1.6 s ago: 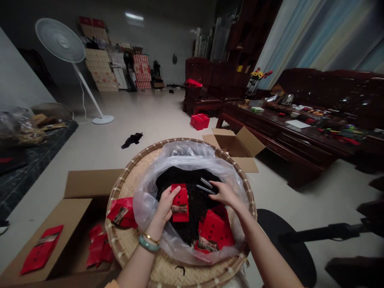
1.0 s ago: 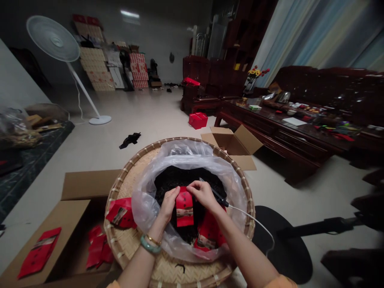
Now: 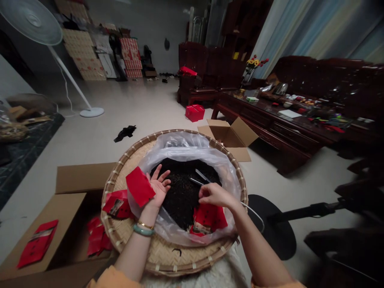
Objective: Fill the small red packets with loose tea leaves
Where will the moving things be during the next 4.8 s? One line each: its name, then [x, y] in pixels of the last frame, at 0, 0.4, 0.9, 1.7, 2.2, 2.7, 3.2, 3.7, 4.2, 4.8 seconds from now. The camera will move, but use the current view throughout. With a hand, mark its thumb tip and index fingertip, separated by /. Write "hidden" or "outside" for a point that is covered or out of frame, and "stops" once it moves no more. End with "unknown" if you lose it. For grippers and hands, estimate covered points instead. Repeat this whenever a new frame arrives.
small red tea packet: [140, 186] [119, 222] stops
small red tea packet: hidden hidden [191, 208] [195, 216] [185, 207] [178, 203] [182, 186] [181, 190] [177, 200] [161, 185]
left hand: [148, 172]/[160, 165] [168, 172]/[175, 171] [192, 194]/[193, 190] [192, 210]/[195, 206] [186, 193]/[183, 193] [181, 187]/[179, 189] [178, 189]/[181, 187] [169, 182]/[177, 184] [179, 184]/[186, 189] [152, 175]/[166, 173]
right hand: [201, 201]/[201, 200] [203, 199]/[203, 200] [200, 192]/[193, 187] [199, 204]/[197, 207] [193, 191]/[188, 183] [184, 187]/[184, 190] [187, 189]/[182, 186] [193, 182]/[183, 188] [173, 188]/[187, 200] [178, 203]/[172, 174]

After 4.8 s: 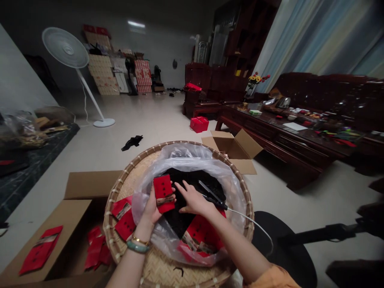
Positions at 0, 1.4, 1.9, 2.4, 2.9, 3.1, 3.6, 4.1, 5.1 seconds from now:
small red tea packet: [164, 194] [173, 196] [175, 194] [177, 194] [177, 194] [177, 195] [176, 194] [177, 194] [182, 196]
handful of dark tea leaves: hidden [183, 172] [177, 183] [180, 187] hidden hidden hidden hidden hidden
left hand: [157, 183]/[169, 182] [181, 196]/[163, 173] [181, 195]/[162, 173] [184, 198]/[165, 174] [182, 198]/[166, 174] [182, 198]/[167, 175] [182, 198]/[172, 177] [181, 197]/[176, 181] [183, 196]/[183, 191]
right hand: [181, 213]/[176, 184] [178, 179]/[178, 168] [178, 189]/[169, 179] [181, 188]/[175, 188] [178, 203]/[178, 196] [182, 184]/[177, 175] [184, 192]/[178, 196] [181, 186]/[175, 183] [183, 187]/[184, 191]

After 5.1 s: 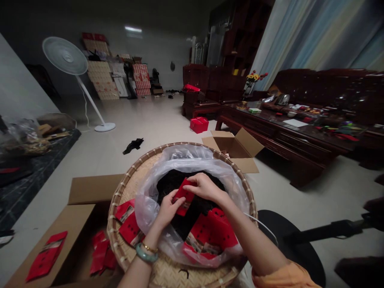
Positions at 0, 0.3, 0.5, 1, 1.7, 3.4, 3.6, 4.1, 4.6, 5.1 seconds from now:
black corded heat sealer: [216, 198] [216, 198] [216, 198] [216, 198] [216, 198] [216, 198] [216, 198] [216, 198] [212, 193] [210, 190]
small red tea packet: [184, 197] [184, 202] [183, 204] [173, 199] [172, 196] [177, 202] [178, 204] [180, 211] [179, 205] [177, 204]
left hand: [185, 197]/[186, 192] [192, 209]/[187, 193] [191, 206]/[188, 195] [165, 194]/[175, 190] [164, 187]/[173, 188] [170, 190]/[178, 192] [170, 190]/[181, 193] [179, 192]/[181, 198] [184, 198]/[183, 192] [182, 197]/[183, 191]
right hand: [185, 188]/[186, 192] [185, 189]/[182, 192] [184, 191]/[180, 195] [187, 195]/[181, 184] [188, 178]/[185, 175] [177, 191]/[172, 189] [180, 188]/[180, 174] [181, 193]/[185, 195] [191, 183]/[190, 183] [206, 194]/[206, 183]

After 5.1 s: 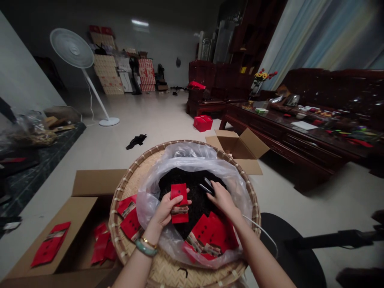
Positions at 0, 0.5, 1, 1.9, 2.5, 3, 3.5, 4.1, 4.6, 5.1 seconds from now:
black corded heat sealer: [212, 190] [194, 190] [191, 190] [191, 191] [191, 191] [191, 192] [191, 192] [191, 191] stops
small red tea packet: [179, 203] [183, 210] [183, 211] [180, 212] [180, 212] [180, 212] [180, 212] [180, 212] [180, 212] [180, 209]
left hand: [184, 196]/[186, 190] [190, 204]/[191, 197] [190, 203]/[191, 197] [179, 188]/[183, 187] [179, 189]/[183, 188] [180, 189]/[183, 188] [180, 189]/[184, 188] [180, 189]/[184, 187] [179, 188]/[183, 187] [177, 188]/[190, 199]
right hand: [209, 194]/[209, 182] [193, 195]/[187, 185] [192, 195]/[185, 189] [188, 194]/[182, 189] [189, 195]/[182, 189] [189, 195]/[182, 190] [189, 195]/[183, 191] [189, 195]/[183, 190] [189, 194]/[182, 189] [190, 193]/[185, 187]

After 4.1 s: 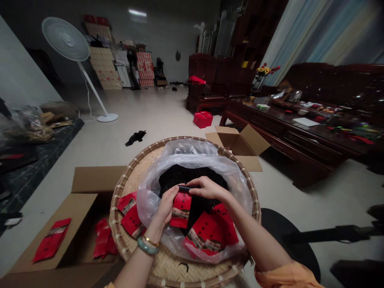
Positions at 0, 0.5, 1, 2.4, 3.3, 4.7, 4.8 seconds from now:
black corded heat sealer: [193, 190] [193, 189] [193, 187] [217, 196] stops
small red tea packet: [181, 210] [181, 209] [181, 206] [181, 208] [163, 178] [133, 221] [133, 221]
left hand: [181, 187]/[185, 185] [180, 185]/[184, 184] [178, 185]/[191, 196] [182, 189]/[181, 193] [173, 184]/[182, 181] [194, 199]/[190, 196] [193, 199]/[190, 196]
right hand: [191, 192]/[184, 187] [190, 191]/[183, 186] [191, 190]/[186, 185] [187, 190]/[187, 194] [181, 169]/[183, 169] [199, 203]/[193, 191] [199, 202]/[192, 193]

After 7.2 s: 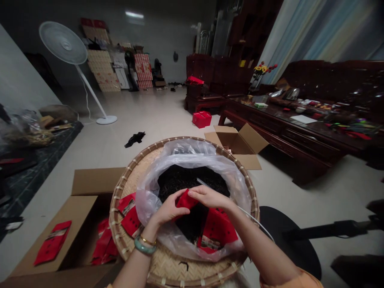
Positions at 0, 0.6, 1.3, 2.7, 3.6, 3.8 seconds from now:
small red tea packet: [187, 201] [182, 190] [168, 193] [164, 199] [191, 193] [191, 193]
handful of dark tea leaves: hidden hidden hidden [184, 179] [196, 174] [197, 175]
left hand: [191, 211]/[190, 189] [186, 196]/[176, 176] [165, 184]/[175, 184] [160, 190]/[166, 187] [180, 185]/[189, 187] [186, 190]/[188, 193]
right hand: [188, 193]/[188, 203] [180, 184]/[180, 189] [185, 173]/[181, 174] [181, 185]/[180, 179] [202, 165]/[197, 166] [202, 168]/[198, 169]

